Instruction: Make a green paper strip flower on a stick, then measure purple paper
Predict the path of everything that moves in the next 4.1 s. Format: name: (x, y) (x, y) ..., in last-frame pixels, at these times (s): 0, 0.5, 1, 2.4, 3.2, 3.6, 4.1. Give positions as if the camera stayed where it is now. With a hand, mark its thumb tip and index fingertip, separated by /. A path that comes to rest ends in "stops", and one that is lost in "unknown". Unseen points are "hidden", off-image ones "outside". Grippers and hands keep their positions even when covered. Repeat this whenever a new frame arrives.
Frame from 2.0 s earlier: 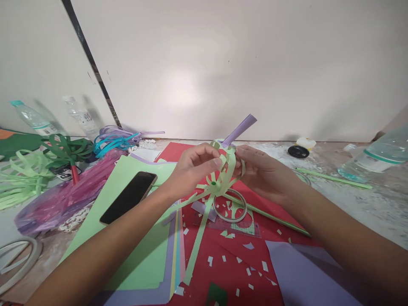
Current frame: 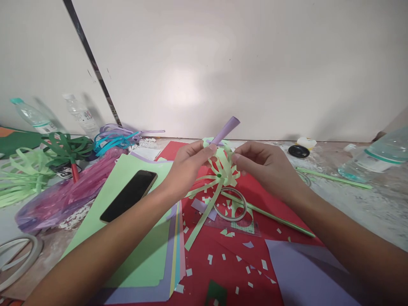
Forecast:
green paper strip flower with purple stick: (224, 166) (224, 164) (227, 168) (227, 170) (228, 171) (230, 175) (226, 167)
left hand: (219, 146)/(220, 158) (211, 144)/(219, 154) (222, 152)/(217, 163) (221, 153)/(212, 165) (223, 155)/(212, 167) (228, 159)/(214, 170) (212, 152)/(209, 155)
right hand: (230, 155)/(233, 164) (241, 146)/(238, 157) (229, 160)/(224, 168) (230, 158)/(232, 173) (229, 158)/(230, 169) (229, 157)/(232, 170) (239, 154)/(234, 164)

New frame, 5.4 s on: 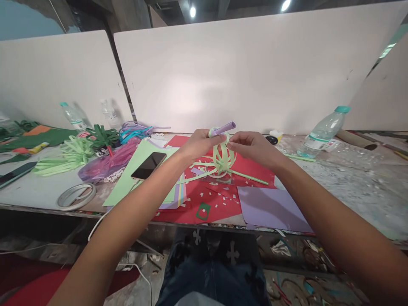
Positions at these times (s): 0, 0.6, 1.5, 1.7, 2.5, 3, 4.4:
green paper strip flower with purple stick: (222, 155) (232, 148) (233, 152) (234, 154) (231, 156) (224, 147) (221, 149)
left hand: (228, 137)/(216, 147) (195, 183)/(196, 180) (207, 155)/(215, 156) (219, 150)/(217, 160) (222, 141)/(220, 151) (217, 139)/(214, 148) (216, 142)/(218, 148)
right hand: (228, 145)/(231, 150) (240, 138)/(244, 142) (250, 148)/(251, 152) (248, 147)/(256, 147) (230, 142)/(231, 143) (227, 136)/(224, 137) (224, 139)/(223, 143)

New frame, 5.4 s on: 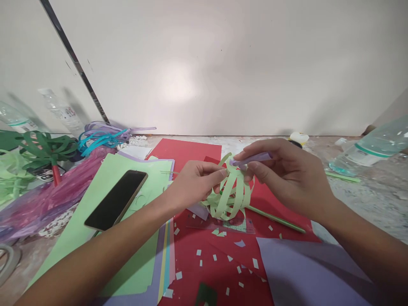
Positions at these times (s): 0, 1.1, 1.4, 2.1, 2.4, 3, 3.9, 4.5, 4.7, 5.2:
green paper strip flower with purple stick: (231, 189) (232, 190) (236, 189) (234, 197) (234, 197) (233, 186) (232, 194) stops
left hand: (230, 171)/(217, 189) (228, 175)/(230, 181) (228, 174)/(226, 186) (231, 178)/(234, 182) (232, 178)/(235, 184) (224, 167)/(221, 180) (227, 174)/(219, 190) (228, 176)/(219, 191) (229, 176)/(220, 191) (232, 178)/(226, 189)
right hand: (250, 165)/(244, 155) (252, 165)/(247, 156) (252, 170)/(240, 165) (238, 178)/(232, 182) (240, 173)/(238, 179) (253, 148)/(255, 146) (250, 172)/(246, 160) (249, 172)/(242, 161) stops

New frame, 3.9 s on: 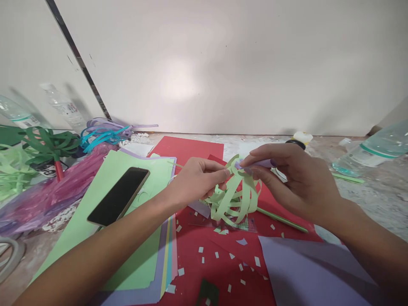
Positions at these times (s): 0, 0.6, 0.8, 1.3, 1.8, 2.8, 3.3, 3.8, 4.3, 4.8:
green paper strip flower with purple stick: (236, 192) (235, 193) (235, 193) (235, 194) (234, 193) (235, 186) (236, 185) (243, 177) (249, 173) (243, 173)
left hand: (231, 172)/(223, 188) (232, 174)/(222, 190) (233, 174)/(224, 189) (236, 176)/(229, 187) (234, 173)/(229, 185) (175, 206)/(176, 206) (179, 202)/(178, 198) (178, 205)/(176, 199) (176, 189)/(170, 197) (196, 175)/(211, 180)
right hand: (255, 170)/(251, 158) (254, 171)/(247, 159) (253, 171)/(247, 160) (252, 172)/(246, 161) (248, 174)/(245, 159) (260, 161)/(254, 140) (265, 163)/(259, 140) (273, 155)/(269, 130) (278, 150)/(273, 127) (263, 164)/(252, 143)

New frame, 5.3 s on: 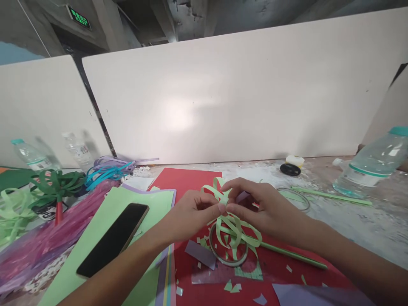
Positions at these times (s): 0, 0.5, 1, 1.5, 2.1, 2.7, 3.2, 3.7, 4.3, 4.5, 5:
green paper strip flower with purple stick: (229, 217) (229, 216) (226, 211) (227, 215) (226, 216) (231, 206) (227, 206) (226, 209) stops
left hand: (229, 211)/(212, 224) (228, 213)/(219, 223) (226, 212)/(216, 223) (223, 213)/(217, 227) (224, 216)/(210, 228) (218, 202)/(218, 207) (221, 204)/(217, 217) (220, 209)/(217, 224) (221, 209)/(220, 225) (221, 209)/(219, 225) (225, 213)/(222, 224)
right hand: (226, 207)/(220, 197) (226, 207)/(223, 206) (235, 206)/(224, 209) (228, 213)/(222, 212) (232, 210)/(227, 215) (241, 190)/(236, 175) (240, 200)/(232, 186) (239, 207)/(229, 196) (237, 209)/(228, 199) stops

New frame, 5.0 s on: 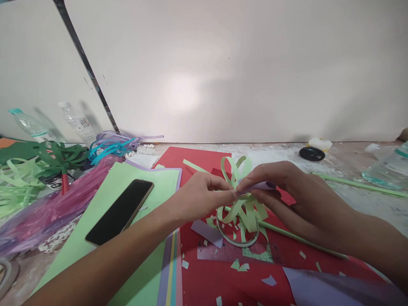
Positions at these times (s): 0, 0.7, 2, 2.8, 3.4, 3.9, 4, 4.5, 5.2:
green paper strip flower with purple stick: (241, 194) (242, 189) (246, 190) (240, 187) (237, 188) (240, 182) (239, 186) (239, 188) (240, 191)
left hand: (240, 196)/(236, 207) (198, 170)/(195, 163) (190, 170)/(191, 169) (229, 185)/(215, 201) (240, 190)/(221, 205) (236, 182)/(227, 200) (239, 187)/(229, 206) (241, 194)/(241, 203) (238, 198)/(247, 208)
right hand: (256, 195)/(247, 184) (254, 175)/(244, 161) (267, 166)/(252, 155) (263, 177)/(252, 162) (261, 189)/(250, 170) (257, 185)/(246, 184) (253, 193)/(243, 191) (249, 196)/(241, 193) (252, 197)/(244, 202)

